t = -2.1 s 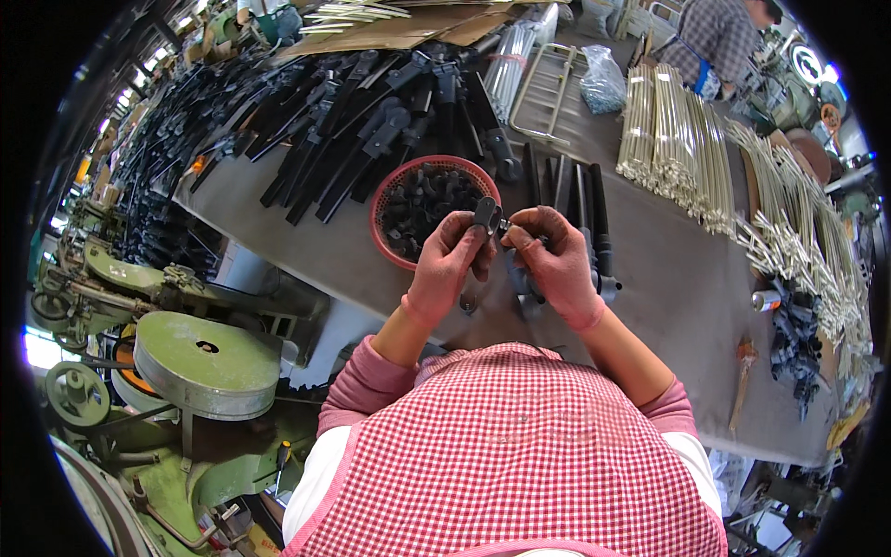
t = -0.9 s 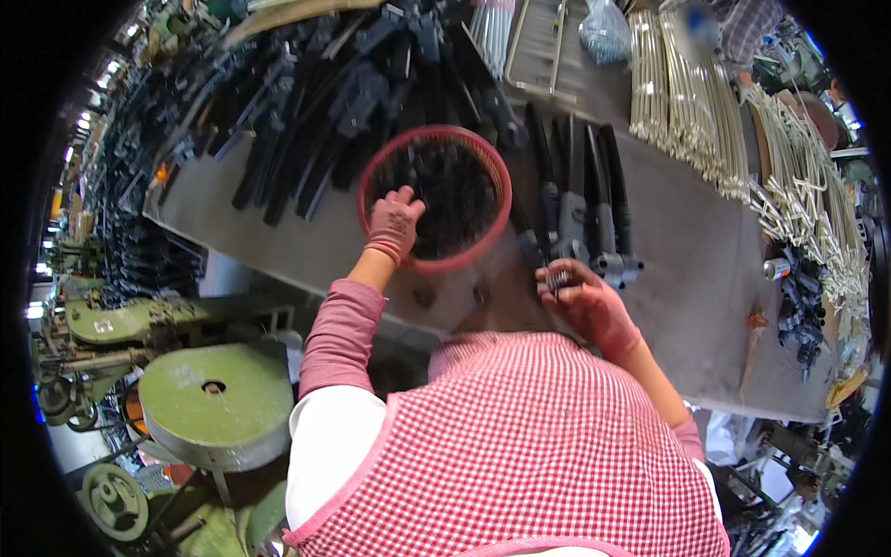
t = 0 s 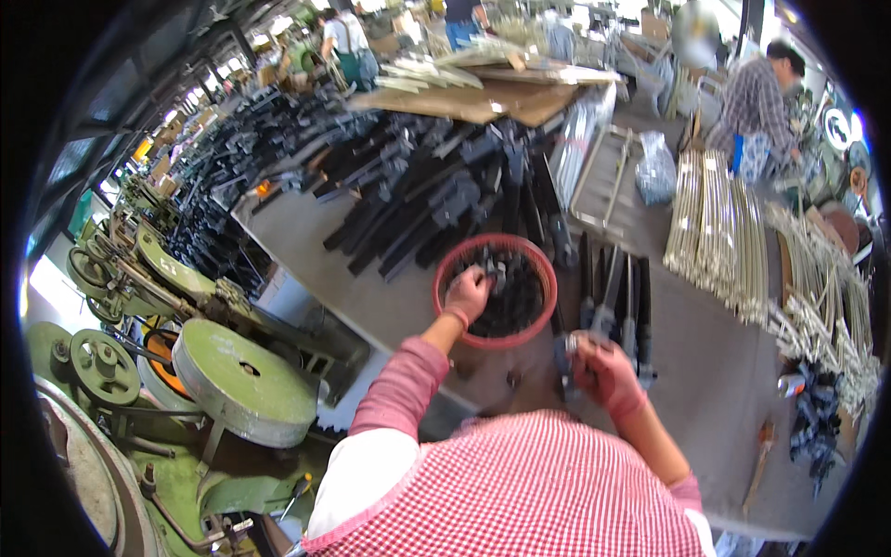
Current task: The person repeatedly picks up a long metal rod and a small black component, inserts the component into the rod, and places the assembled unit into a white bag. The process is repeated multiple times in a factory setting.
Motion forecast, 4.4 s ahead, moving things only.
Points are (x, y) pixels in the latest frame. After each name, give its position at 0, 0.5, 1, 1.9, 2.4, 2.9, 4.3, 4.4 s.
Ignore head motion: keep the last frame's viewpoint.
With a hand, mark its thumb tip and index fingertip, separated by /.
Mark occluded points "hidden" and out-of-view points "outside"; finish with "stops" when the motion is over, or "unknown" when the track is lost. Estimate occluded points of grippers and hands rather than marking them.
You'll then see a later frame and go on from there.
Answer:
small black plastic clip: (487, 276) (550, 313) (547, 325) (550, 360) (482, 374) (442, 355) stops
handful of small metal springs: (572, 345) (564, 327) (568, 336) hidden hidden (552, 377) (567, 326) (578, 324)
left hand: (487, 278)/(485, 275) (551, 328)/(557, 320) (554, 338)/(559, 328) (536, 365)/(537, 368) (472, 381)/(480, 374) (441, 360)/(438, 351) (542, 335)/(550, 329) (545, 340)/(558, 332)
right hand: (584, 340)/(576, 343) (580, 330)/(563, 334) (580, 348)/(576, 333) (553, 370)/(551, 364) (516, 406)/(503, 397) (554, 361)/(545, 378) (576, 335)/(562, 329) (584, 336)/(567, 332)

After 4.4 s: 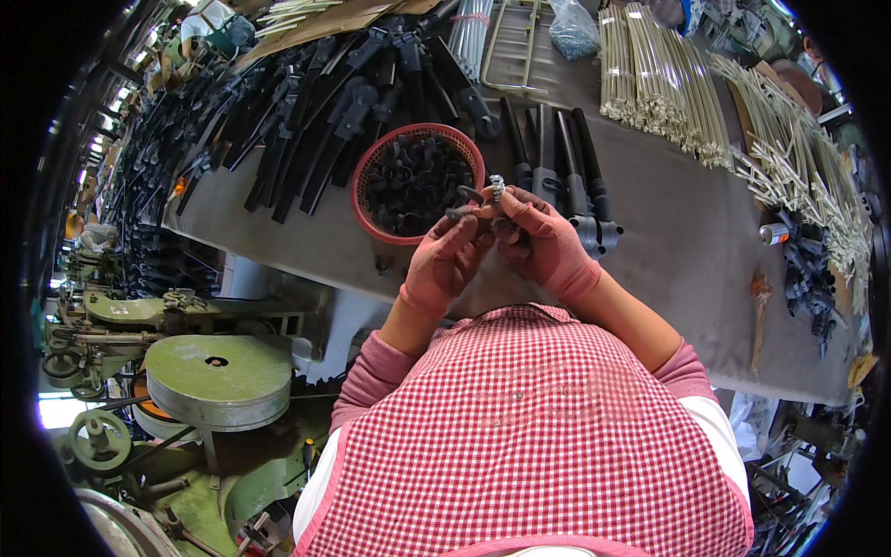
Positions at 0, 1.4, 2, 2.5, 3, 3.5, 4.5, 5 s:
small black plastic clip: (464, 203) (445, 205) (463, 211) (478, 193) (497, 268) (442, 295) hidden hidden
handful of small metal springs: (497, 185) (519, 202) (504, 226) (507, 210) (505, 235) (504, 254) (496, 203) (487, 225)
left hand: (465, 214)/(478, 201) (470, 213)/(480, 203) (491, 220)/(496, 215) (477, 205)/(497, 198) (483, 278)/(490, 277) (443, 290)/(435, 284) (487, 233)/(487, 213) (472, 233)/(485, 224)
right hand: (509, 196)/(489, 198) (526, 206)/(525, 207) (506, 245)/(508, 232) (518, 218)/(515, 214) (506, 274)/(501, 270) (504, 260)/(510, 275) (494, 213)/(490, 217) (501, 229)/(492, 225)

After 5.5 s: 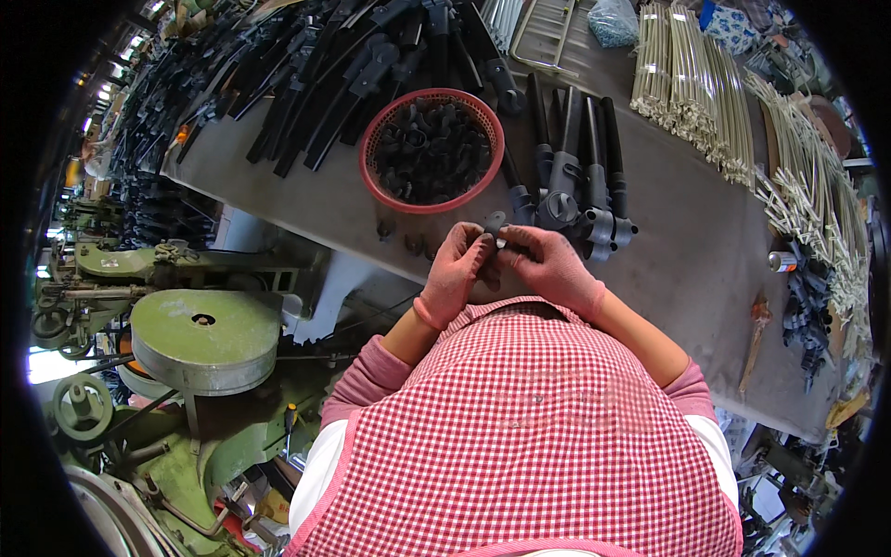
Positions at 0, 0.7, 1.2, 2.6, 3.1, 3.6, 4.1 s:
small black plastic clip: (494, 224) (495, 253) (486, 246) stops
small black plastic clip: hidden hidden (470, 172) hidden (369, 227) stops
handful of small metal springs: (501, 242) (495, 211) (490, 189) (492, 238) (506, 217) (508, 225) (501, 236)
left hand: (484, 237)/(489, 237) (456, 194)/(450, 182) (462, 186)/(474, 182) (394, 186)/(397, 175) (390, 185)/(403, 181) (387, 181)/(388, 180) (400, 179)/(403, 177)
right hand: (500, 255)/(493, 240) (498, 259)/(502, 256) (498, 184)/(491, 185) (497, 235)/(494, 233) (518, 213)/(509, 216) (525, 217)/(517, 227) (515, 235)/(511, 233)

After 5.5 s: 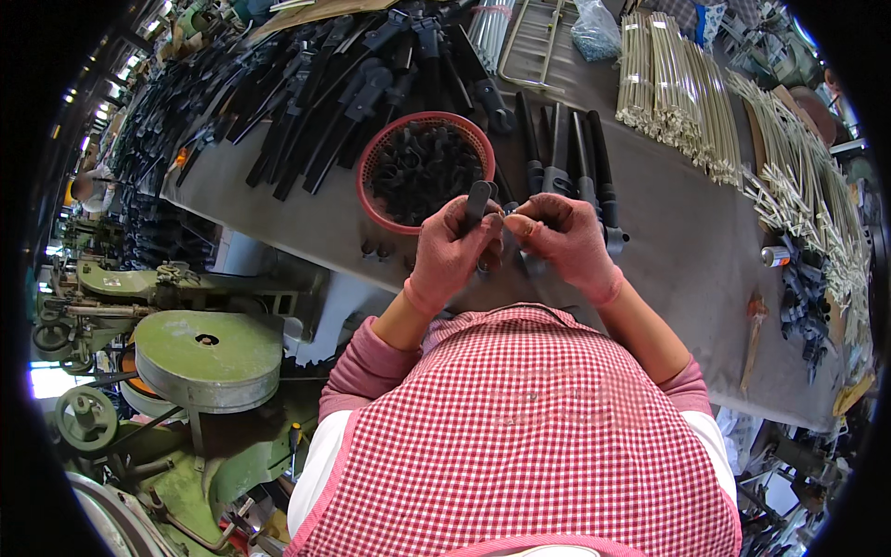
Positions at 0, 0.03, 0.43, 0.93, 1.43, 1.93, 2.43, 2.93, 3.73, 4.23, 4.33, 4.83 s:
small black plastic clip: (477, 202) (476, 201) (477, 201) (500, 211) (483, 255) (515, 289) stops
small black plastic clip: hidden hidden hidden hidden hidden hidden (451, 185) (505, 198) (657, 281) (550, 301) (533, 340) (437, 483)
black metal tube with grey hinge joint: (558, 167) (558, 167) (558, 167) (558, 167) (558, 167) (558, 167) (558, 167) (558, 167) (554, 189) (454, 326) (454, 377) (382, 477)
left hand: (494, 219)/(498, 218) (494, 216)/(498, 218) (494, 213)/(500, 214) (489, 223)/(500, 221) (484, 265)/(491, 260) (463, 189)/(457, 187) (453, 171)/(456, 177) (491, 201)/(496, 205) (560, 190)/(533, 181) (439, 314)/(456, 288) (435, 363)/(454, 334) (374, 469)/(397, 465)
right hand: (512, 224)/(512, 225) (512, 224)/(512, 223) (521, 218)/(512, 211) (510, 231)/(507, 222) (490, 278)/(491, 265) (513, 300)/(512, 295) (510, 215)/(508, 219) (507, 211)/(504, 208) (652, 287)/(651, 280) (565, 287)/(566, 302) (538, 324)/(547, 338) (438, 466)/(463, 475)

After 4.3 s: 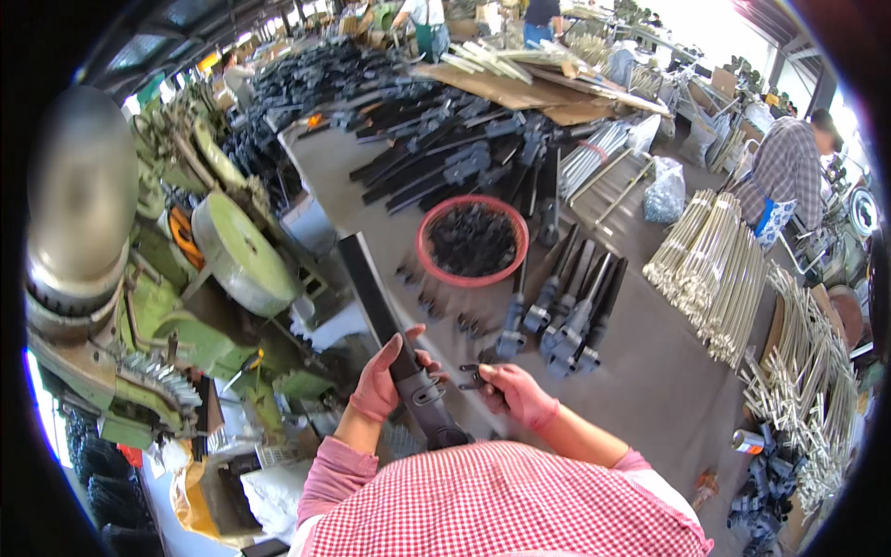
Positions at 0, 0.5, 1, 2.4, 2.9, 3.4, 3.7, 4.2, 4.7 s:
small black plastic clip: (473, 376) (333, 441) (296, 428) (239, 418) hidden hidden hidden hidden hidden
black metal tube with grey hinge joint: (401, 356) (297, 404) (274, 421) (215, 421) (215, 432) (209, 424) (278, 427) (287, 509) hidden
left hand: (395, 336)/(420, 332) (299, 390)/(317, 401) (258, 392)/(270, 401) (210, 416)/(221, 423) (219, 425)/(224, 418) (199, 418)/(208, 415) (224, 452)/(231, 448) (328, 526)/(327, 547) (348, 543)/(352, 542)
right hand: (483, 365)/(484, 382) (344, 422)/(356, 447) (299, 456)/(309, 413) (247, 440)/(247, 410) (249, 445)/(252, 423) (230, 447)/(230, 411) (277, 440)/(299, 428) (299, 509)/(314, 504) (336, 517)/(343, 513)

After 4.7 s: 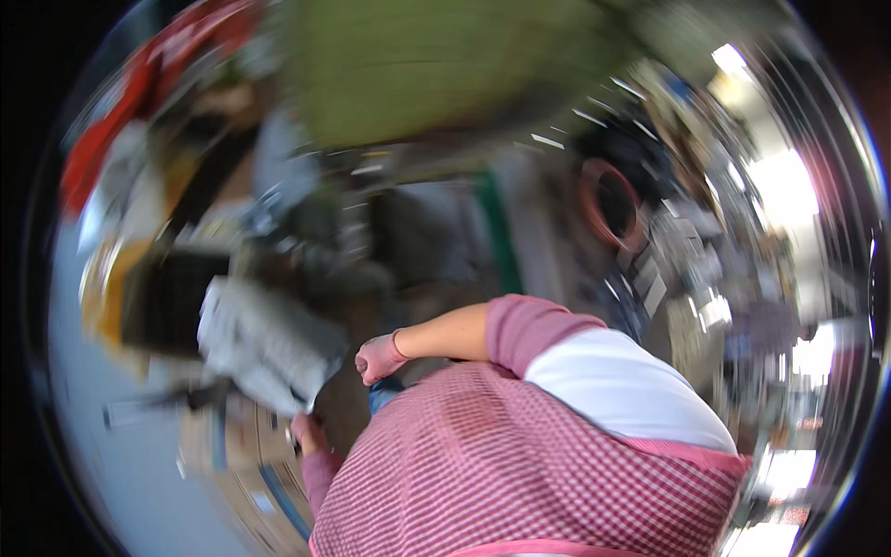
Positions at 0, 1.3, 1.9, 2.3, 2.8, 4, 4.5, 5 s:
small black plastic clip: (586, 293) (586, 293) (579, 293) (574, 294) (576, 259) (358, 166) (360, 179) (361, 206)
black metal tube with grey hinge joint: hidden (645, 272) (578, 228) (567, 209) (561, 204) (345, 164) (341, 170) (307, 192)
left hand: (303, 410)/(310, 410) (538, 279)/(537, 285) (579, 218)/(578, 233) (572, 179)/(570, 210) (564, 166)/(569, 203) (346, 222)/(331, 206) (319, 189)/(342, 190) (296, 177)/(297, 200)
right hand: (370, 382)/(369, 377) (611, 302)/(605, 309) (564, 286)/(572, 289) (564, 295)/(570, 296) (584, 267)/(569, 252) (379, 190)/(373, 189) (367, 202)/(362, 194) (367, 239)/(378, 204)

